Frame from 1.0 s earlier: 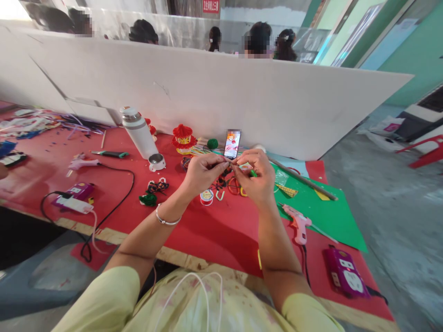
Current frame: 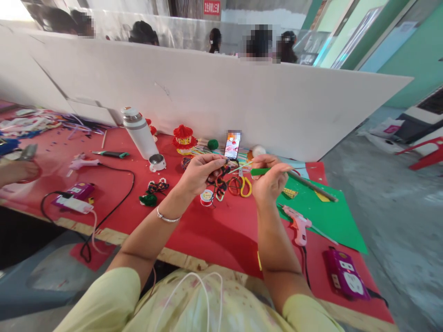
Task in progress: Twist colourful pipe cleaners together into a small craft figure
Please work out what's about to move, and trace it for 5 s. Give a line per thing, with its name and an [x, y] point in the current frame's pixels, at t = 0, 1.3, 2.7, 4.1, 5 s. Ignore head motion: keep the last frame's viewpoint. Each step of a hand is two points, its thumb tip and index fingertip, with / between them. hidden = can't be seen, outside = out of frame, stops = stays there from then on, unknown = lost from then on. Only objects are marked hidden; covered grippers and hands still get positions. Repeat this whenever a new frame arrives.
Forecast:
green-handled hook tool: [260, 172] [241, 178] [253, 170] [253, 177] [247, 173]
left hand: [229, 161]/[224, 165] [228, 164]/[226, 153] [224, 174]/[229, 165] [218, 175]/[222, 171] [227, 160]/[225, 151]
right hand: [288, 162]/[251, 161] [225, 171]/[224, 162] [244, 163]/[237, 168] [235, 171]/[229, 175] [229, 170]/[226, 161]

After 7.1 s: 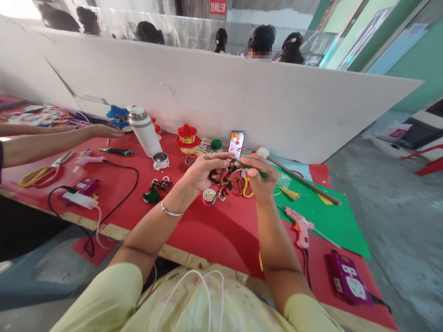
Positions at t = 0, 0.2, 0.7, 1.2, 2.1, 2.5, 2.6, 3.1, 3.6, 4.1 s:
twisted red, green and white pipe cleaner strand: [224, 177] [219, 176] [215, 177] [220, 178] [222, 185] [223, 176] [222, 173] [219, 178] stops
green-handled hook tool: [259, 172] [261, 172] [262, 177] [251, 173] [265, 173] [251, 178] [245, 181] [261, 171] [249, 178] [250, 174]
left hand: [230, 164]/[232, 156] [226, 166]/[230, 158] [220, 170]/[231, 163] [228, 168]/[235, 157] [229, 178]/[235, 175] [229, 165]/[230, 160] [230, 162]/[229, 158] [225, 174]/[229, 171] [231, 162]/[232, 158] [233, 164]/[231, 151]
right hand: [244, 173]/[239, 162] [245, 174]/[241, 163] [244, 183]/[239, 172] [246, 170]/[233, 166] [247, 170]/[243, 176] [233, 173]/[230, 169] [227, 175]/[226, 169] [244, 164]/[236, 172] [232, 177]/[230, 163] [232, 172]/[229, 164]

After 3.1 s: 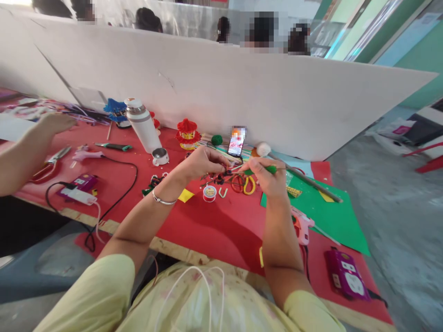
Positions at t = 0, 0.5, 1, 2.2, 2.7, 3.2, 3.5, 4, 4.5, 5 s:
twisted red, green and white pipe cleaner strand: [220, 175] [223, 171] [221, 173] [223, 176] [217, 175] [211, 178] [226, 174] [231, 168] [225, 178] [230, 179]
green-handled hook tool: [264, 169] [251, 175] [253, 172] [258, 168] [269, 173] [272, 174] [259, 168] [263, 171] [271, 166] [260, 164]
left hand: [227, 171]/[231, 168] [233, 159]/[234, 155] [235, 161]/[233, 147] [234, 164]/[235, 152] [230, 166]/[233, 160] [223, 174]/[229, 171] [238, 165]/[239, 151] [241, 162]/[237, 148] [238, 173]/[242, 164] [242, 171]/[242, 163]
right hand: [247, 161]/[238, 169] [234, 174]/[233, 160] [234, 170]/[231, 160] [250, 163]/[239, 162] [250, 174]/[245, 165] [256, 174]/[248, 173] [254, 162]/[240, 160] [243, 164]/[239, 160] [270, 154]/[258, 164] [262, 158]/[249, 161]

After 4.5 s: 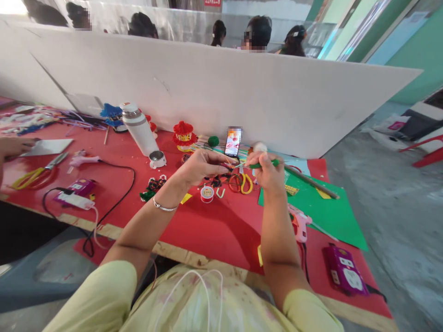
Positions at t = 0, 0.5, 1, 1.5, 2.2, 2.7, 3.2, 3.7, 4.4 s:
twisted red, green and white pipe cleaner strand: [220, 178] [225, 178] [225, 179] [224, 178] [223, 180] [222, 178] [222, 174] [208, 169] [203, 165]
green-handled hook tool: [264, 164] [254, 163] [251, 160] [253, 164] [252, 165] [253, 165] [252, 168] [232, 173] [243, 155]
left hand: [232, 172]/[236, 163] [236, 170]/[237, 163] [236, 170]/[236, 164] [229, 173]/[236, 169] [230, 174]/[235, 170] [226, 172]/[234, 169] [224, 163]/[226, 159] [212, 159]/[212, 152] [211, 159]/[216, 155]
right hand: [262, 153]/[252, 163] [255, 156]/[243, 161] [268, 149]/[247, 157] [267, 149]/[245, 162] [265, 149]/[245, 166] [259, 154]/[241, 165] [245, 163]/[231, 161] [217, 168]/[210, 161] [224, 156]/[217, 154]

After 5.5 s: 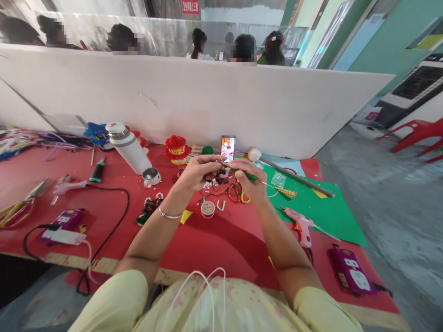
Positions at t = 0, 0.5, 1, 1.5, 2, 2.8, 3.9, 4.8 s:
twisted red, green and white pipe cleaner strand: [219, 174] [223, 174] [215, 178] [214, 180] [224, 178] [214, 181] [221, 178] [219, 184]
green-handled hook tool: [249, 175] [241, 186] [255, 173] [259, 177] [252, 173] [258, 175] [251, 169] [253, 169]
left hand: [225, 166]/[225, 160] [230, 162]/[227, 157] [224, 165]/[223, 163] [221, 170]/[222, 166] [229, 167]/[229, 161] [221, 171]/[222, 167] [228, 168]/[229, 162] [228, 172]/[231, 167]
right hand: [234, 172]/[229, 167] [228, 175]/[225, 167] [239, 174]/[236, 166] [242, 176]/[237, 173] [241, 168]/[236, 165] [240, 176]/[236, 169] [244, 166]/[237, 163] [246, 168]/[239, 168]

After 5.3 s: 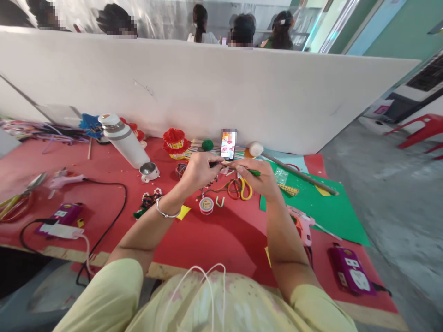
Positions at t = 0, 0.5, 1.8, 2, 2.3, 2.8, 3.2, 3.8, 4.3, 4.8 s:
twisted red, green and white pipe cleaner strand: [219, 173] [212, 177] [220, 173] [219, 178] [212, 176] [208, 178] [214, 179] [217, 173] [222, 173] [209, 177]
green-handled hook tool: [253, 172] [249, 178] [243, 184] [250, 174] [254, 174] [260, 176] [252, 168] [256, 171] [252, 171] [260, 173]
left hand: [221, 165]/[227, 161] [220, 169]/[222, 165] [228, 157]/[225, 148] [226, 159]/[225, 151] [222, 160]/[222, 152] [218, 169]/[223, 163] [224, 167]/[228, 157] [222, 165]/[225, 157] [231, 163]/[230, 155] [221, 169]/[223, 162]
right hand: [235, 169]/[228, 167] [231, 175]/[224, 170] [227, 171]/[227, 163] [234, 173]/[232, 162] [237, 175]/[234, 164] [244, 177]/[237, 172] [249, 166]/[237, 164] [238, 172]/[235, 163] [240, 169]/[236, 161] [242, 176]/[239, 167]

